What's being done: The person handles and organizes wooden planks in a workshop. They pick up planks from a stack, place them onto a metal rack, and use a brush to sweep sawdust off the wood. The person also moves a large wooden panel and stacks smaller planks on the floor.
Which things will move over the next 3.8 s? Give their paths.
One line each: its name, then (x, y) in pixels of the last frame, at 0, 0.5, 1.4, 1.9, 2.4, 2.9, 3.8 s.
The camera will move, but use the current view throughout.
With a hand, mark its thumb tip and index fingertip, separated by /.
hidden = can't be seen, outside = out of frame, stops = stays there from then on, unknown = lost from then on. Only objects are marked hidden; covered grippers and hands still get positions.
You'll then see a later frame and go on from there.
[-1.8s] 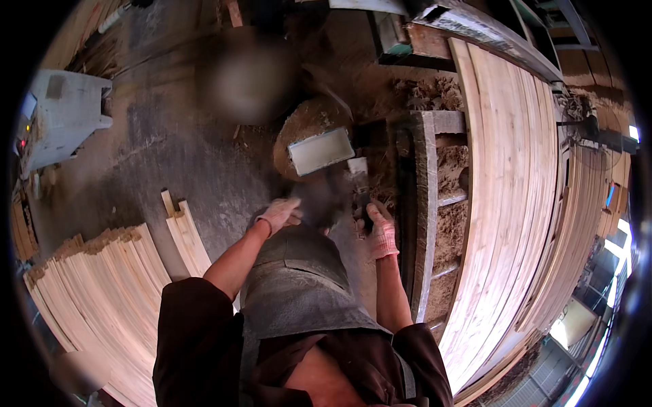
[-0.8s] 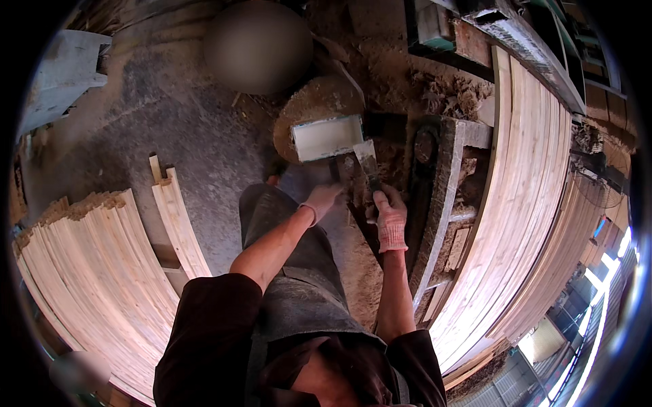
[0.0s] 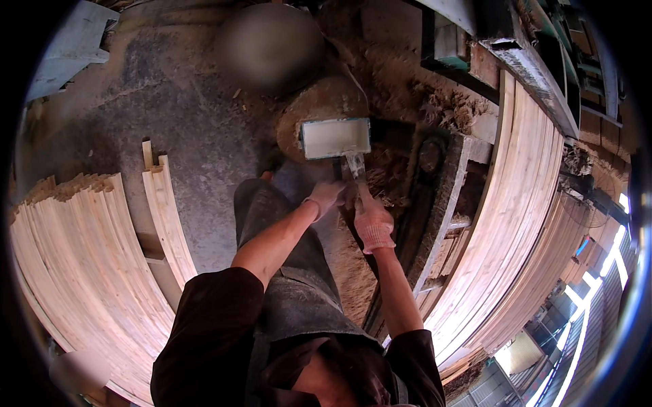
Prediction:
metal putty knife: (358, 175) (338, 195) (331, 106) (324, 102) hidden hidden hidden
left hand: (345, 184)/(348, 188) (346, 212)/(348, 227) (317, 118)/(306, 108) (264, 127)/(260, 118) (241, 175)/(232, 186) (299, 209)/(285, 216) (211, 189)/(213, 196)
right hand: (360, 205)/(361, 186) (337, 222)/(351, 210) (432, 212)/(457, 209) (431, 206)/(458, 203) (401, 247)/(429, 242) (398, 303)/(408, 301) (381, 296)/(406, 301)

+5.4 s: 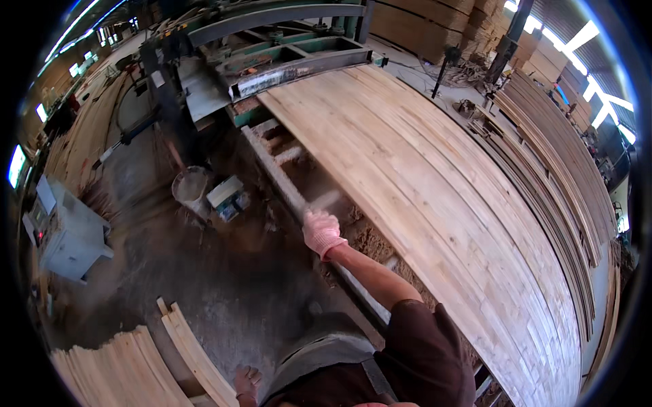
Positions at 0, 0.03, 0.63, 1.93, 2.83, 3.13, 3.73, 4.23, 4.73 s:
left hand: (243, 365)/(245, 371) (247, 371)/(248, 377) outside outside outside outside outside (263, 385)/(268, 386) (210, 333)/(214, 335)
right hand: (308, 228)/(314, 219) (307, 237)/(312, 226) (334, 296)/(337, 281) (337, 296)/(338, 282) (338, 294)/(340, 283) (340, 297)/(341, 286) (336, 300)/(338, 289) (300, 247)/(303, 228) (243, 133)/(251, 125)

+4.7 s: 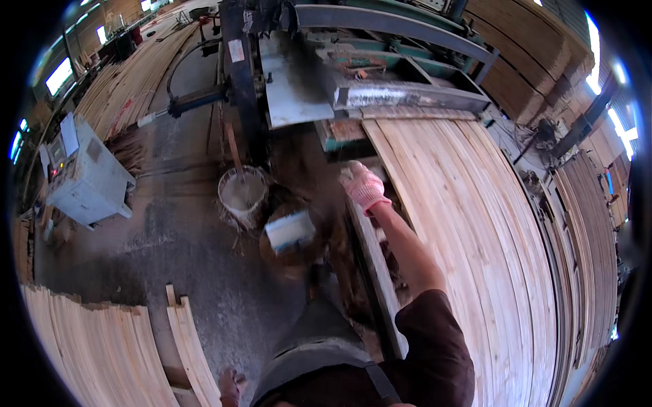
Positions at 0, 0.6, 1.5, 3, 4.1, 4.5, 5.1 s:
layer of side-by-side wooden planks: (484, 265) (484, 265) (484, 265) (484, 236) (420, 161) (420, 161) hidden
left hand: (230, 367)/(233, 368) (234, 332)/(234, 336) (225, 245)/(227, 240) (299, 26)/(296, 3) (135, 251)/(136, 246) (105, 225)/(112, 231) (107, 169)/(110, 170)
right hand: (347, 178)/(357, 166) (338, 129)/(351, 119) (349, 146)/(360, 143) (419, 235)/(428, 237) (161, 202)/(165, 201) (124, 138)/(125, 136) (151, 144)/(157, 146)

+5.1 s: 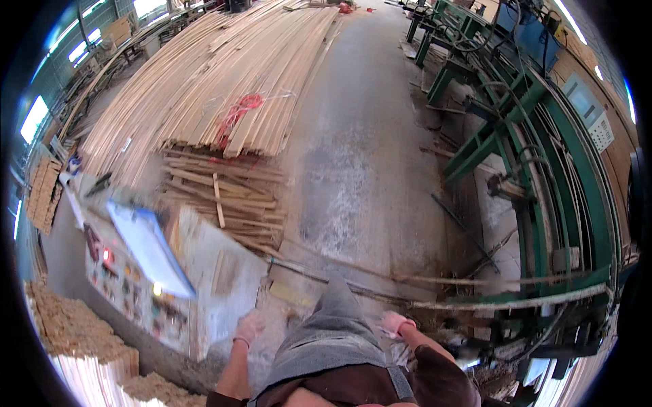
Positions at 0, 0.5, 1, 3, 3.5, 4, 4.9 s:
left hand: (257, 315)/(261, 315) (276, 202)/(279, 214) (299, 81)/(299, 87) (343, 4)/(343, 6) (351, 5)/(349, 6) (368, 2)/(368, 2) (417, 4)/(417, 6)
right hand: (379, 326)/(382, 325) (365, 155)/(366, 160) (384, 133)/(386, 137) (371, 1)/(372, 3) outside outside (434, 12)/(433, 14)

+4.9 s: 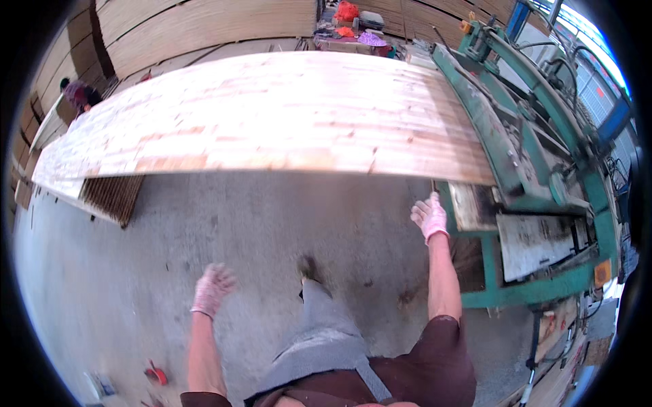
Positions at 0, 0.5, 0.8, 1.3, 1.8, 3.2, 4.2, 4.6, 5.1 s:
large glued wooden panel: (260, 114) (263, 91) (251, 107) (236, 122) (133, 139) (183, 125) (186, 114) (156, 127) (132, 146)
left hand: (212, 266)/(223, 267) (286, 175)/(296, 181) (211, 160)/(223, 165) (124, 174)/(132, 176) (161, 197)/(174, 203) (191, 197)/(202, 205) (178, 195)/(189, 201) (177, 191)/(189, 195) (191, 195)/(201, 202)
right hand: (436, 193)/(425, 202) (381, 172)/(376, 174) (271, 171)/(271, 175) (323, 192)/(328, 197) (203, 213)/(203, 212) (259, 219)/(255, 222) (270, 213)/(270, 219) (274, 199)/(274, 205) (287, 209)/(285, 216)

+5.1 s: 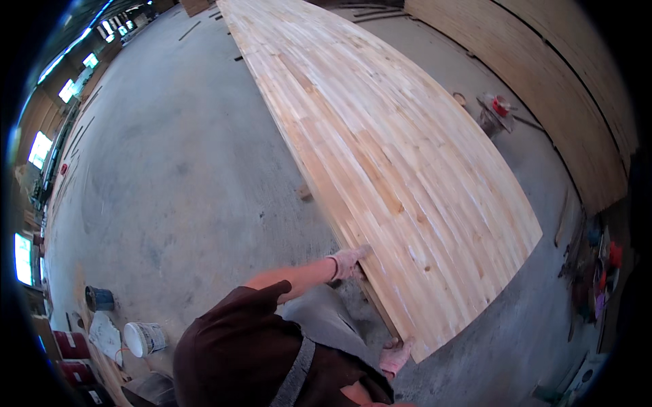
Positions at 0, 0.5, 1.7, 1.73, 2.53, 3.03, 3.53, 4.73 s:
large glued wooden panel: (357, 142) (353, 125) (348, 128) (348, 128) (351, 125) (353, 120) (363, 139) (357, 129)
left hand: (370, 248)/(370, 252) (373, 248)/(374, 255) (375, 252)/(374, 258) (372, 250)/(370, 257) (225, 74)/(228, 75) (375, 207)/(367, 214) (303, 234)/(305, 247) (319, 259)/(316, 267)

